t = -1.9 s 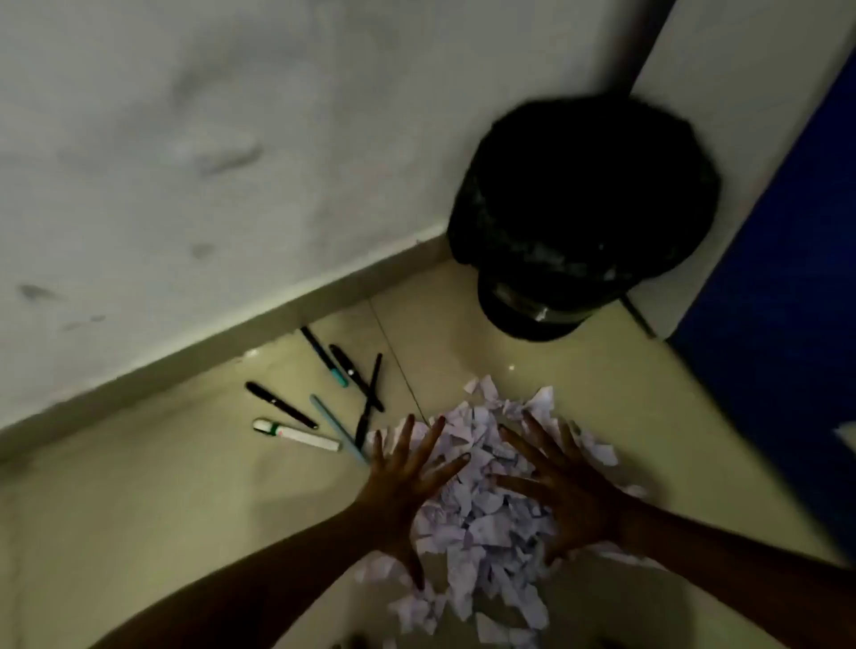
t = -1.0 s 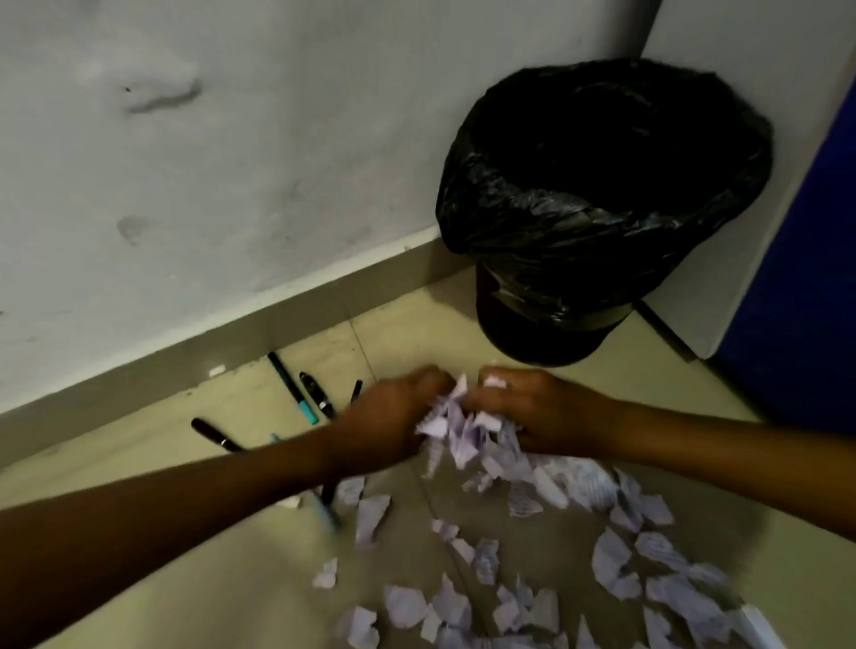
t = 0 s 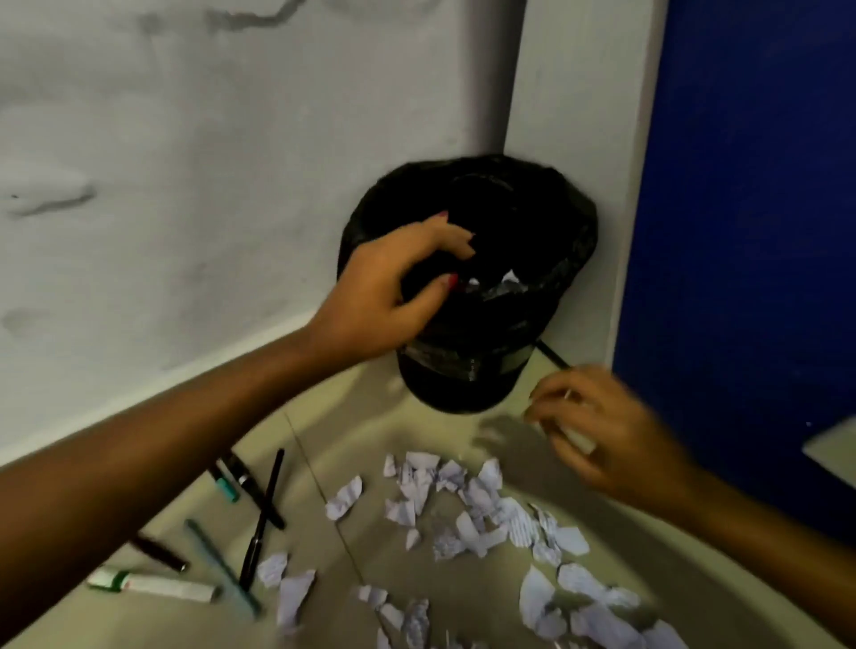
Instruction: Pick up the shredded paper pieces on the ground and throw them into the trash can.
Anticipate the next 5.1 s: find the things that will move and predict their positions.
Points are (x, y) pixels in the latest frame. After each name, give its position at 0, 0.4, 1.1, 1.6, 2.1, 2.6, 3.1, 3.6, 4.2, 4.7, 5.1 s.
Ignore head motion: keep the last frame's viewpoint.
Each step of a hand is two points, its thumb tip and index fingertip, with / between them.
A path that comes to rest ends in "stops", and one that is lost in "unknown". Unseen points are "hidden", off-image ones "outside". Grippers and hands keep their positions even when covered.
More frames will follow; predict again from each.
torn white paper scraps: (475, 522) (475, 522) (427, 633) outside outside outside outside outside outside outside (398, 641)
left hand: (446, 278)/(460, 251) (343, 266)/(338, 241) (406, 515)/(397, 451) outside/(381, 591) outside/(385, 591) (399, 613)/(367, 534) (364, 570)/(334, 523) outside/(356, 595) outside outside outside
right hand: (536, 437)/(519, 428) (506, 570)/(485, 511) (455, 597)/(424, 548) outside/(525, 590) outside/(503, 631) (395, 536)/(389, 493) (359, 562)/(343, 539) (390, 621)/(369, 562) outside outside outside/(365, 633)

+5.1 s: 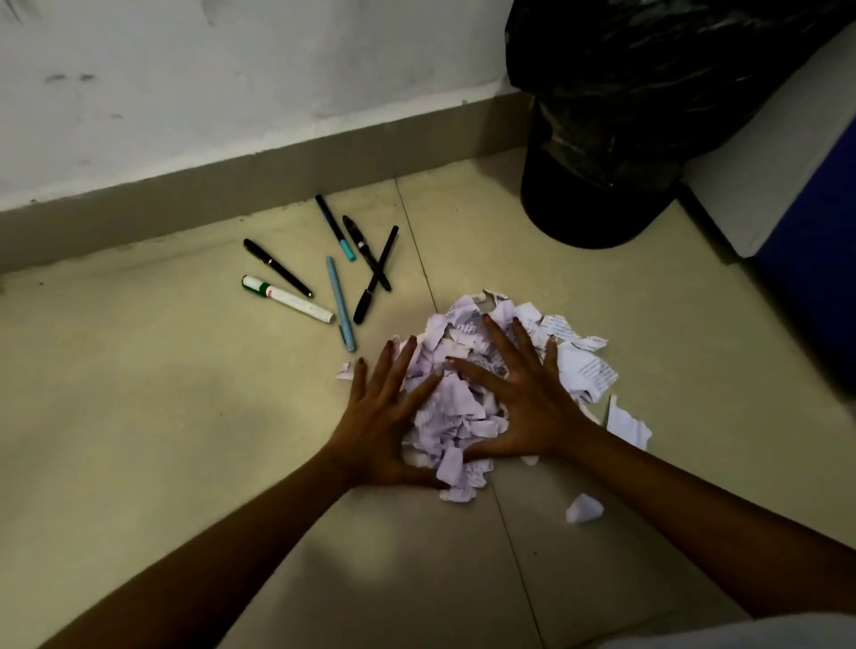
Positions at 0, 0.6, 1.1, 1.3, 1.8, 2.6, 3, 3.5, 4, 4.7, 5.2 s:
torn white paper scraps: (468, 381) (486, 311) outside outside (586, 306) (470, 365) (467, 381) (552, 408) (536, 472) (487, 387) outside
left hand: (449, 474)/(443, 367) (479, 311)/(482, 287) outside outside outside (434, 379)/(436, 366) (356, 346)/(339, 335) (497, 396)/(471, 341) (476, 595)/(486, 452) (484, 385)/(479, 376) outside
right hand: (460, 447)/(450, 354) (501, 316)/(497, 293) outside outside (756, 48)/outside (439, 350)/(427, 313) (441, 360)/(438, 363) (539, 393)/(521, 360) (555, 519)/(520, 418) (490, 379)/(495, 376) outside

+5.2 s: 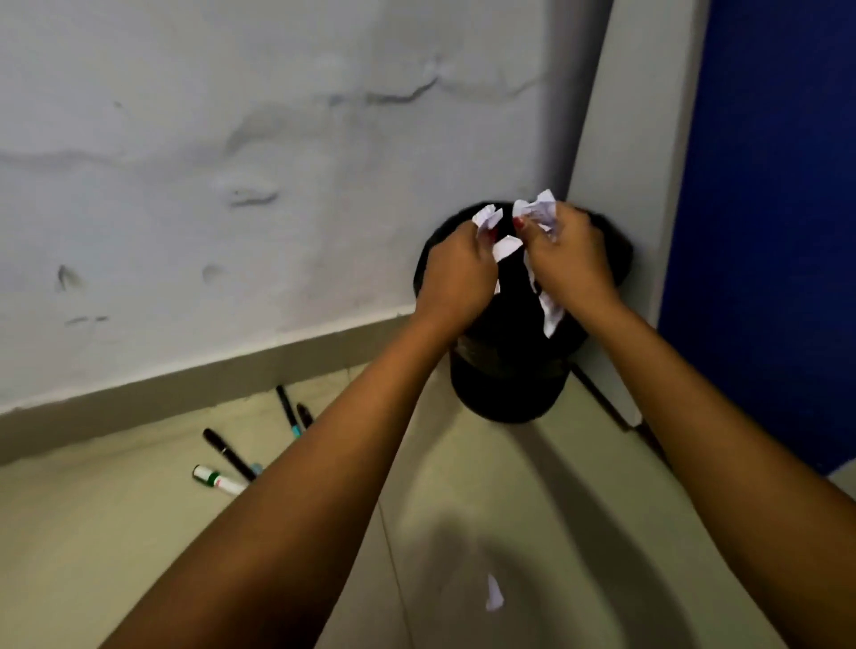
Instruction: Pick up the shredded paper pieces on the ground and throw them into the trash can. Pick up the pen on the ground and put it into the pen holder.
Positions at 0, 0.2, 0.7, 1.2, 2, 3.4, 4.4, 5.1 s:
torn white paper scraps: (524, 234) (530, 238) hidden hidden (531, 257) (542, 298) stops
left hand: (484, 224)/(488, 218) (508, 246)/(491, 223) (464, 380)/(461, 357) (504, 569)/(500, 566) (507, 226)/(515, 212) (453, 560)/(451, 498) unknown
right hand: (522, 214)/(522, 209) (513, 228)/(538, 191) (549, 459)/(574, 430) (509, 513)/(505, 466) (545, 230)/(533, 203) (496, 543)/(496, 518) unknown

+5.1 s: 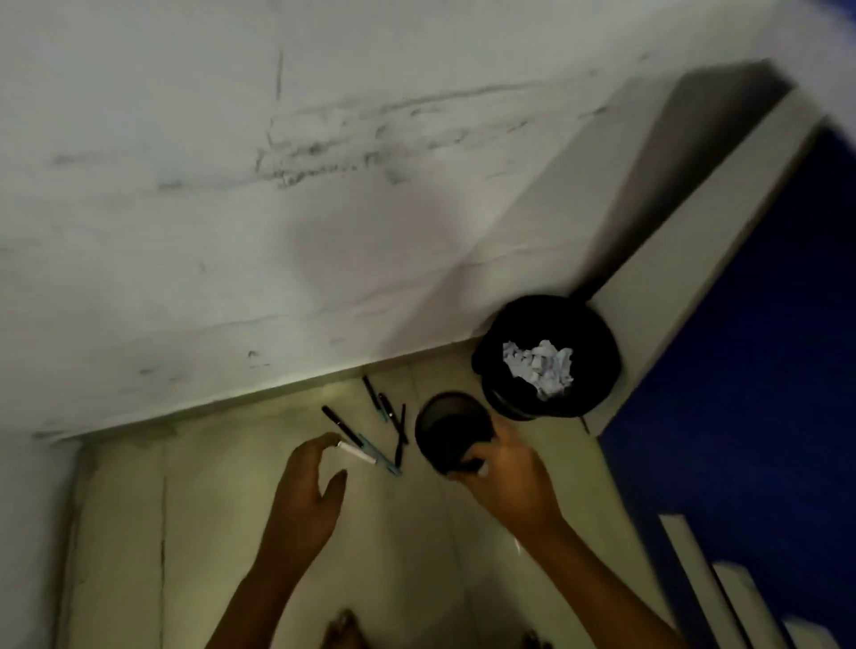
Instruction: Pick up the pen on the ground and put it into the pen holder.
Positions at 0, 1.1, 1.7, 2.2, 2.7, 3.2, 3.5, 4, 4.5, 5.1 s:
white marker with green cap: (353, 451) (359, 446) (404, 412) (418, 432) stops
light blue pen: (380, 455) (376, 443) (426, 416) (418, 434) stops
black pen with silver trim: (342, 427) (342, 427) (342, 427) (342, 427) (342, 427) (342, 427) (342, 427) (349, 425) (344, 435) (407, 413)
dark pen with teal cap: (376, 397) (376, 397) (376, 397) (376, 397) (376, 397) (376, 397) (376, 397) (347, 409) (390, 427) (426, 410)
thick black pen with silver band: (393, 416) (393, 416) (393, 416) (398, 408) (393, 415) (437, 381) (417, 402) (417, 402) hidden hidden
slim black capped pen: (400, 436) (400, 436) (400, 436) (400, 453) (385, 460) (410, 407) (402, 419) stops
black mesh pen holder: (453, 432) (409, 439) stops
left hand: (343, 466)/(340, 429) (366, 448)/(363, 436) (408, 403)/(408, 391) (392, 464)/(399, 443) (378, 452)/(382, 454) (411, 396)/(410, 390) (368, 406)/(376, 393) (344, 435)/(352, 414) (351, 427)/(349, 430) (420, 393)/(416, 379)
right hand: (449, 486)/(459, 464) (397, 456)/(395, 446) (433, 402)/(435, 398) (403, 434)/(402, 429) (401, 438)/(388, 416) (418, 396)/(416, 389) (420, 375)/(419, 373) (354, 416)/(353, 404) (389, 425)/(389, 421) (435, 387)/(434, 370)

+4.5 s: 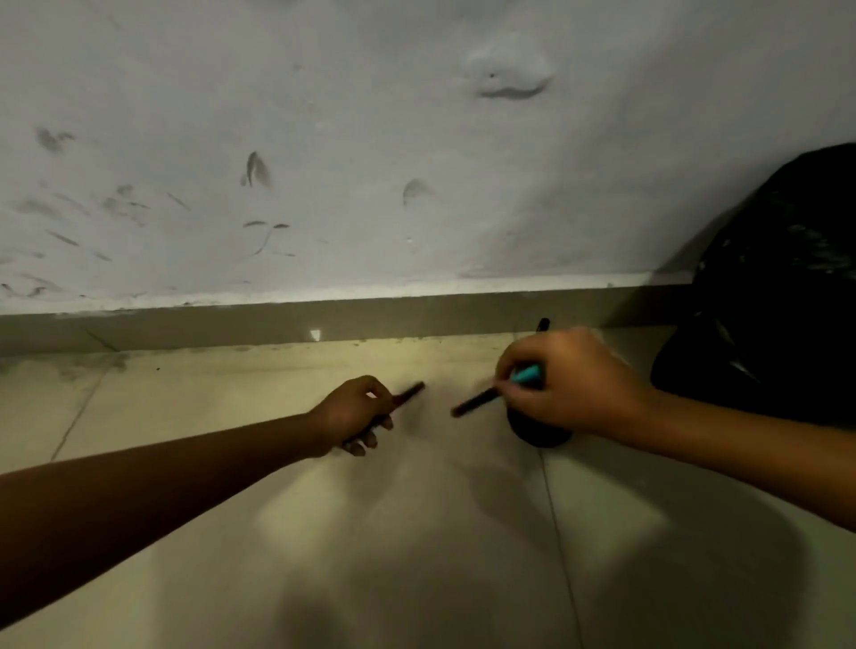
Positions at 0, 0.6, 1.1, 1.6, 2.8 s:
white marker with green cap: (583, 403) (583, 403) (583, 387) (552, 341) hidden
light blue pen: (608, 386) (608, 386) (611, 365) (581, 347) hidden
black pen with silver trim: (384, 413) (541, 370) (544, 370) (532, 318) hidden
dark pen with teal cap: (498, 392) (592, 370) (614, 374) (590, 353) hidden
thick black pen with silver band: hidden hidden (602, 371) (575, 373) hidden
slim black capped pen: (542, 331) (542, 331) (558, 339) (559, 302) hidden
black mesh pen holder: (539, 415) (539, 415) (579, 379) (563, 335) hidden
left hand: (401, 398)/(396, 405) (587, 321)/(579, 291) (489, 458)/(478, 395) (489, 439)/(486, 401) unknown
right hand: (496, 386)/(496, 379) (610, 332)/(611, 295) (572, 429)/(569, 337) (531, 396)/(557, 342) unknown

